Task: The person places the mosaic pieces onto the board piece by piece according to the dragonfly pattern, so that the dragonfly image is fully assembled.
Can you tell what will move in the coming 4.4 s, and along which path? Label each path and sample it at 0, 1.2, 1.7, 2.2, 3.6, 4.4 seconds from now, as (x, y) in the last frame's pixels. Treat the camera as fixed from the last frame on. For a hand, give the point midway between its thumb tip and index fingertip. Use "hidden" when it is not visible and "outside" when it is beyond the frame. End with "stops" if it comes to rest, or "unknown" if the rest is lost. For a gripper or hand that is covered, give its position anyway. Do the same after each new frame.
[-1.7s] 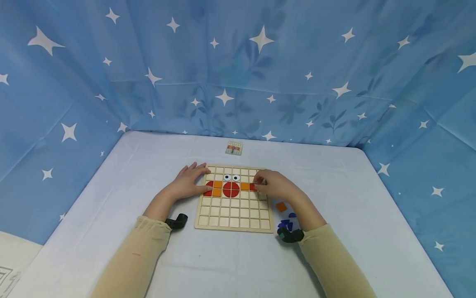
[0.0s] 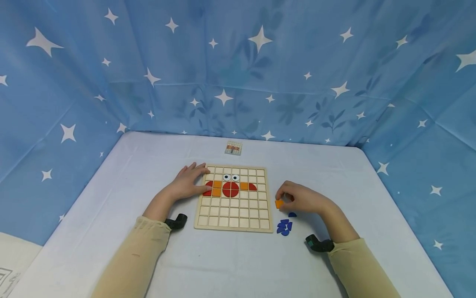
orange square tile: (280, 204) (267, 190) (252, 191) (245, 194) stops
right hand: (282, 205) (271, 191) (254, 192) (248, 194) (264, 188) (295, 198)

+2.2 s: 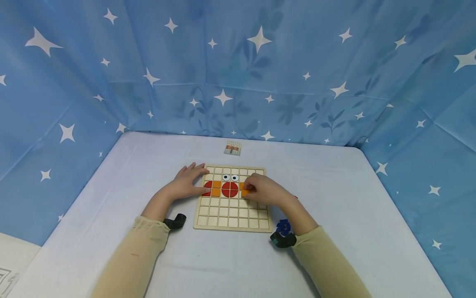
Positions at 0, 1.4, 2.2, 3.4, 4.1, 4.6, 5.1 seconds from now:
red quarter-circle tile: hidden hidden (291, 198) (284, 189) (256, 190) (252, 194) (251, 194)
right hand: (247, 194) (263, 188) (294, 198) (288, 192) (258, 193) (255, 195) (253, 195)

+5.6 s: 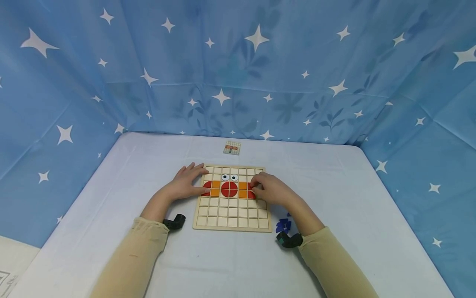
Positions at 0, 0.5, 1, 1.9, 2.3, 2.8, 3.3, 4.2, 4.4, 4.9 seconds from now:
blue semicircle tile: (291, 214) (291, 214) (291, 214) (289, 211) (288, 210) (279, 200) (251, 194) (226, 202) stops
right hand: (256, 189) (272, 188) (294, 207) (293, 211) (293, 211) (284, 201) (257, 196) (230, 203) stops

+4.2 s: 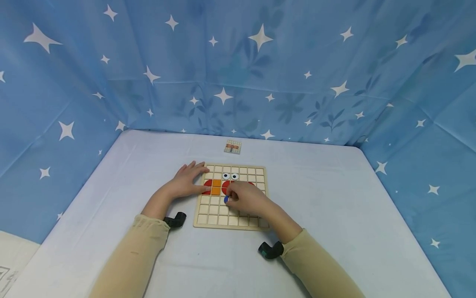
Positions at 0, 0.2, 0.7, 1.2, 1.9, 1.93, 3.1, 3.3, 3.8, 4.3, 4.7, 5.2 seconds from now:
blue semicircle tile: hidden hidden hidden hidden hidden hidden (283, 208) (283, 208) (283, 207) (276, 197) (255, 193) (237, 196)
right hand: (230, 202) (229, 202) (231, 201) (271, 193) (289, 214) (288, 215) (285, 210) (286, 210) (286, 208) (279, 199) (259, 195) (240, 198)

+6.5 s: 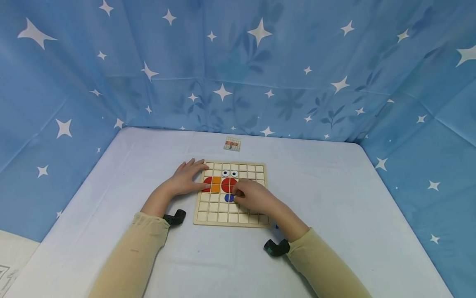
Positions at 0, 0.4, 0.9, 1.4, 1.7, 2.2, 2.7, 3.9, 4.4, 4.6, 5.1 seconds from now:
blue semicircle tile: hidden hidden hidden (281, 221) (282, 217) (281, 207) (280, 207) (279, 205) (278, 203) stops
right hand: (237, 198) (237, 198) (261, 194) (281, 224) (281, 222) (283, 209) (280, 210) (283, 206) stops

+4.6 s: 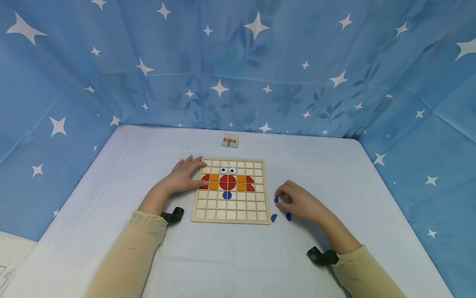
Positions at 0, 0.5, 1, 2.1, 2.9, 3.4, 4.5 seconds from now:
blue semicircle tile: (277, 199) (275, 197) (256, 190) (223, 203) stops
right hand: (280, 203) (280, 199) (260, 193) (226, 206) (227, 206) (230, 202) (277, 216)

